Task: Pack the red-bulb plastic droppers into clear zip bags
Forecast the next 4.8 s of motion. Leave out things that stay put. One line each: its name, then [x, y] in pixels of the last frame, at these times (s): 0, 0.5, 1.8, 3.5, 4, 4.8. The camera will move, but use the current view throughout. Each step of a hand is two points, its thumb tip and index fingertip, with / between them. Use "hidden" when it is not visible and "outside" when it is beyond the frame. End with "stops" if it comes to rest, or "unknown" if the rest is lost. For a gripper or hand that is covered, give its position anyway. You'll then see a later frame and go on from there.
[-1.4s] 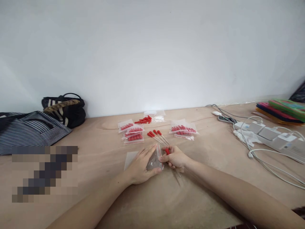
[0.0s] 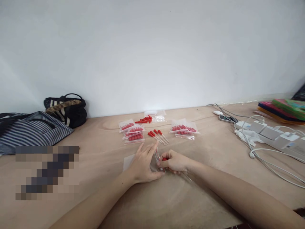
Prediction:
red-bulb plastic dropper: [177, 170] [181, 167] [153, 161] [149, 160] stops
red-bulb plastic dropper: [164, 137] [164, 137] [164, 137] hidden [173, 145] [157, 157]
left hand: [162, 175]/[160, 142] [161, 169]/[157, 145] [162, 169]/[160, 145] [145, 167]/[148, 155] stops
right hand: [156, 165]/[162, 166] [166, 148]/[166, 150] [163, 160]/[162, 156] unknown

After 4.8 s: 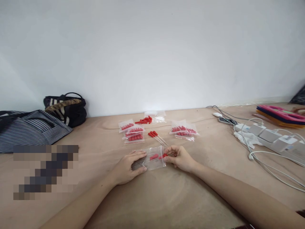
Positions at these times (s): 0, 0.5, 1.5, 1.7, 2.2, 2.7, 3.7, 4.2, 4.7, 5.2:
red-bulb plastic dropper: [158, 158] [149, 157] stops
red-bulb plastic dropper: [160, 139] [160, 139] [171, 144] [173, 146] [173, 148] [174, 146] [150, 163] stops
red-bulb plastic dropper: [158, 139] [158, 139] [158, 139] [158, 139] [158, 139] [158, 139] [158, 139] [158, 139] [158, 134] [176, 146]

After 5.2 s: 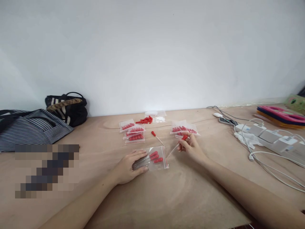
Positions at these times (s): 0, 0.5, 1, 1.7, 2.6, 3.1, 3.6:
red-bulb plastic dropper: [177, 146] [174, 150] [161, 159] [151, 161] [150, 160] [149, 159] [148, 158]
left hand: [147, 168]/[148, 154] [147, 168]/[149, 154] [147, 168]/[148, 153] [147, 169]/[147, 151] [147, 169]/[146, 148] [142, 162]/[143, 147] [144, 165]/[143, 148]
right hand: [180, 139]/[182, 135] [175, 145]/[179, 143] [167, 160]/[164, 156] [157, 167]/[161, 154] [158, 165]/[158, 152] [158, 165]/[157, 147] [160, 153]/[157, 142]

